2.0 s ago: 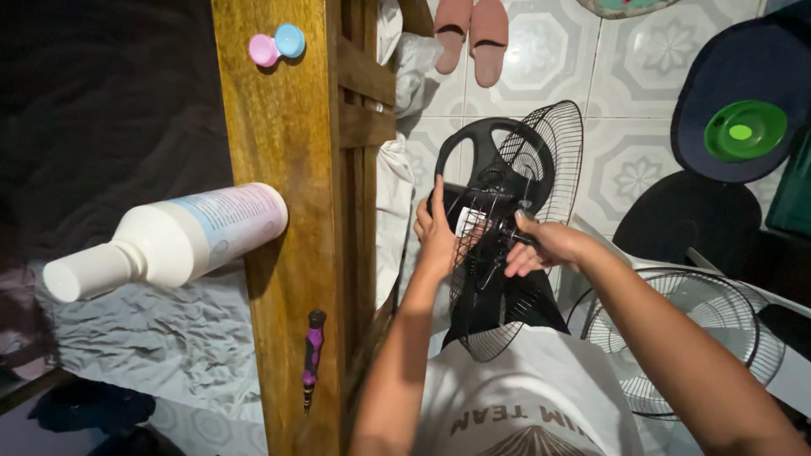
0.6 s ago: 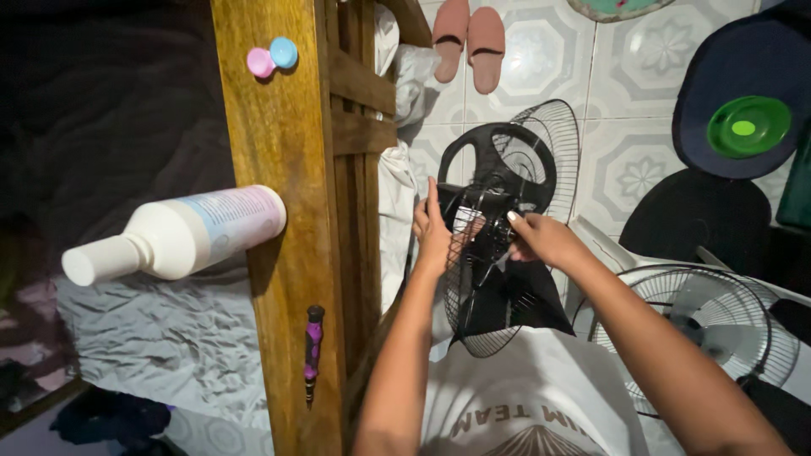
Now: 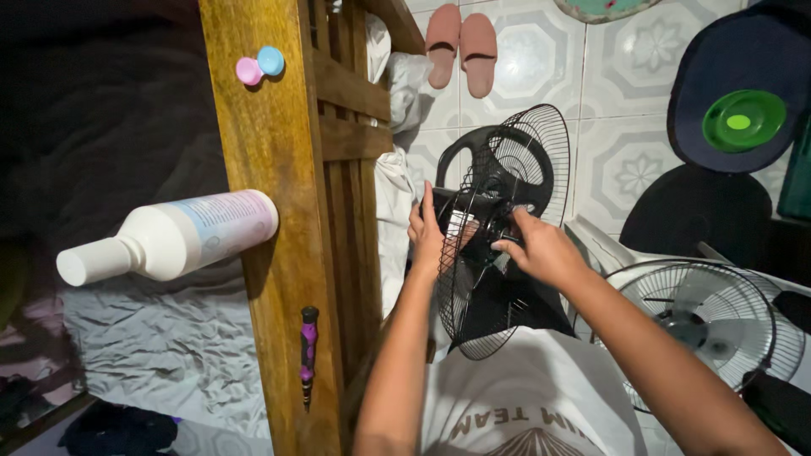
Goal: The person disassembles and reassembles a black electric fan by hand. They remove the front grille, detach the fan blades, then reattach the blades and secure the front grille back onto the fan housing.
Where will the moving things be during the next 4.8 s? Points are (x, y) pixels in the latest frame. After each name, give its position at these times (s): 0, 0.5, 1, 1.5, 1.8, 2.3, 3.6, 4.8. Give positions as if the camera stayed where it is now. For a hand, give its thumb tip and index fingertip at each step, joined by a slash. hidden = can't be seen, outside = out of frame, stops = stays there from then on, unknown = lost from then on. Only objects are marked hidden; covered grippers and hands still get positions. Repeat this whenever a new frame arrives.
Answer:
black wire rear fan grille: (502, 231) (499, 230) (501, 230) (495, 226) (495, 226) (495, 226) (495, 226) (489, 220)
translucent gray fan blades: (682, 329) (682, 329) (682, 329) (682, 329) (682, 329) (687, 328) (652, 282) (531, 247)
left hand: (473, 227)/(424, 185) (474, 229)/(422, 185) (475, 228)/(415, 189) (486, 256)/(469, 203) (673, 365)/(705, 317) (689, 369)/(696, 345) (651, 388)/(665, 341) (440, 266)/(424, 230)
right hand: (494, 245)/(516, 217) (501, 222)/(510, 238) (505, 219)/(508, 243) (629, 273)/(604, 268) (640, 321)/(633, 312) (659, 348)/(691, 344) (630, 307)/(681, 257) (536, 275)/(536, 216)

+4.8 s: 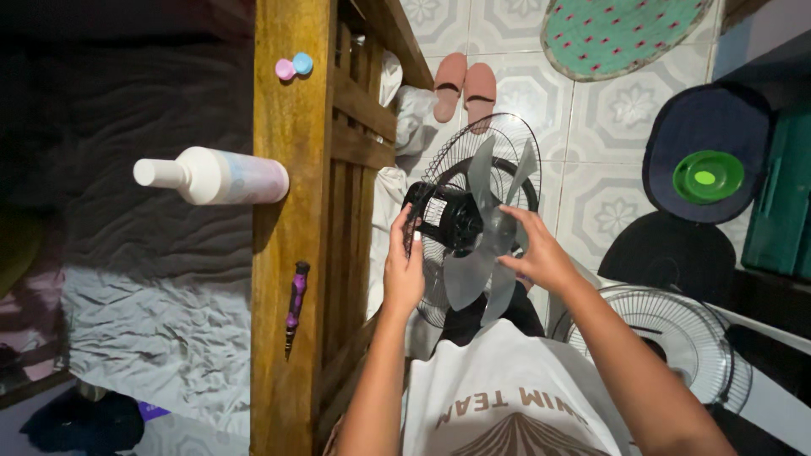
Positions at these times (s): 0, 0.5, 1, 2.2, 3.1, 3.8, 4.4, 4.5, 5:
translucent gray fan blades: (498, 233) (507, 233) (494, 232) (495, 232) (523, 234) (516, 239) (512, 238) (507, 236) (461, 237)
left hand: (417, 239)/(407, 206) (418, 239)/(408, 206) (419, 237)/(408, 205) (419, 234)/(409, 207) (416, 236)/(406, 207) (407, 240)/(390, 205) stops
right hand: (502, 261)/(504, 207) (511, 263)/(518, 209) (496, 261)/(509, 209) (494, 259)/(510, 206) (508, 265)/(532, 220) (519, 263)/(537, 221) (511, 261)/(523, 224) (509, 264)/(519, 216) (468, 253)/(484, 201)

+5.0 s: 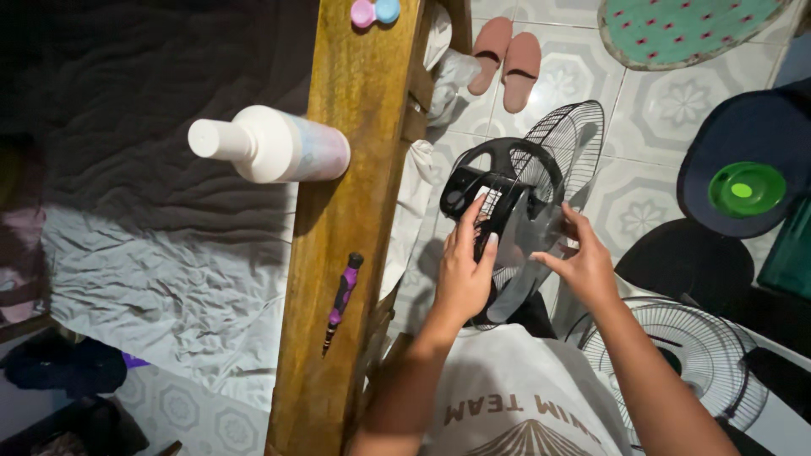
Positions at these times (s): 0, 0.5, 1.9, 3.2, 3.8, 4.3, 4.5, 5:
black wire rear fan grille: (532, 203) (549, 213) (548, 199) (546, 193) stops
translucent gray fan blades: (535, 241) (549, 229) (549, 228) (545, 226) (549, 232) stops
left hand: (493, 240)/(480, 199) (489, 230)/(477, 194) (471, 227)/(463, 189) (475, 234)/(465, 191) (483, 235)/(472, 188) (484, 240)/(470, 191) (491, 242)/(471, 190) (503, 243)/(474, 189)
right hand: (534, 257)/(562, 203) (538, 260)/(557, 207) (564, 240)/(596, 199) (539, 259)/(554, 210) (546, 257)/(566, 208) (547, 249)/(561, 204) (535, 254)/(562, 203) (536, 255)/(578, 204)

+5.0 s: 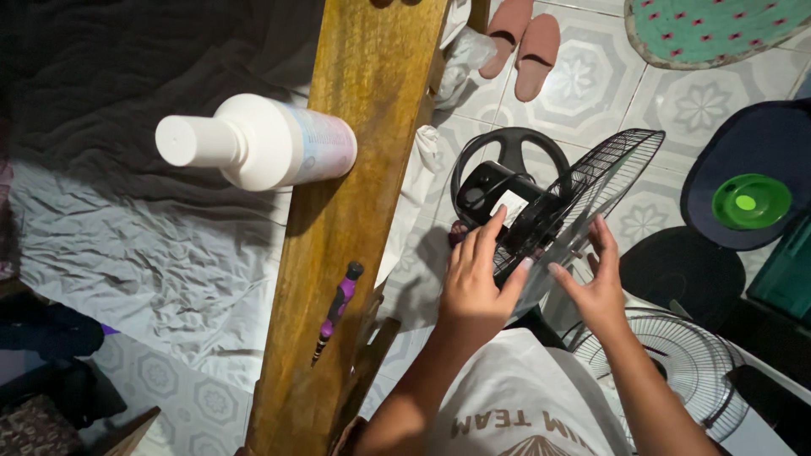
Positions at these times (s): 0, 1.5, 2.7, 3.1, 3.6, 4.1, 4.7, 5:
black wire rear fan grille: (573, 213) (556, 238) stops
translucent gray fan blades: (568, 243) (572, 225) (573, 232) (573, 233) (570, 252) (654, 277) (653, 366) (635, 366)
left hand: (525, 265)/(500, 204) (565, 261)/(542, 238) (576, 270)/(538, 239) (582, 261)/(554, 244) (571, 283)/(549, 274) (654, 331)/(665, 293) (644, 400)/(647, 367) (633, 407)/(632, 376)
right hand: (550, 269)/(600, 218) (585, 258)/(580, 214) (585, 259)/(579, 220) (586, 257)/(590, 223) (594, 287)/(599, 244) (631, 299)/(658, 261) (654, 374)/(640, 373) (632, 376)/(619, 370)

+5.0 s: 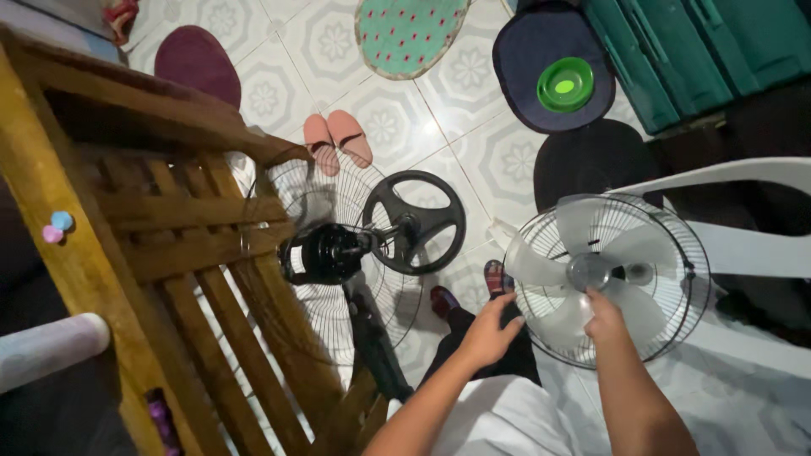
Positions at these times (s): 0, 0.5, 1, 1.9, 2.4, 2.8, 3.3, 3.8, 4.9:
black wire rear fan grille: (329, 260) (329, 260) (336, 253) (348, 240) (304, 233) (300, 231) (300, 231) (351, 246) (302, 232)
black grille lock nut: hidden hidden (338, 256) (312, 243) (315, 240) (325, 241) (324, 242) (320, 246) (335, 243)
left hand: (521, 321)/(512, 295) (435, 301)/(436, 276) (279, 277)/(262, 258) (328, 264)/(288, 241) (248, 294)/(253, 262) (259, 281)/(232, 256) (253, 281)/(233, 258) (305, 252)/(276, 236) (241, 295)/(220, 264)
right hand: (588, 283)/(581, 285) (485, 263)/(483, 246) (341, 273)/(343, 225) (308, 268)/(301, 217) (304, 264)/(304, 213) (329, 260)/(324, 225) (327, 260)/(322, 232) (326, 261)/(322, 234) (340, 259)/(339, 223)

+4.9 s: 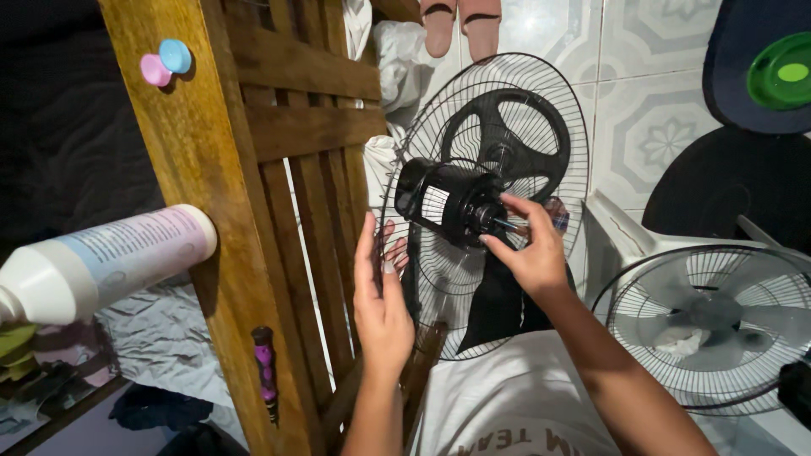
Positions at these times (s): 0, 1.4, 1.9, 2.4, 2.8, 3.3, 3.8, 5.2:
black wire rear fan grille: (482, 209) (482, 217) (481, 216) (486, 213) (512, 216) (492, 213) (480, 223) (495, 212)
black grille lock nut: (489, 218) (481, 225) (476, 226) (480, 223) (509, 228) (494, 221) (478, 227) (488, 216)
left hand: (389, 267)/(372, 217) (393, 293)/(372, 246) (431, 212)/(401, 172) (454, 221)/(395, 175) (485, 231)/(417, 180) (426, 220)/(406, 184) (415, 293)/(395, 236) (444, 213)/(400, 178)
right hand: (487, 239)/(506, 197) (473, 245)/(487, 209) (472, 244)/(482, 206) (472, 247)/(483, 202) (497, 249)/(507, 208) (484, 248)/(495, 200) (468, 252)/(481, 208) (480, 239)/(485, 204)

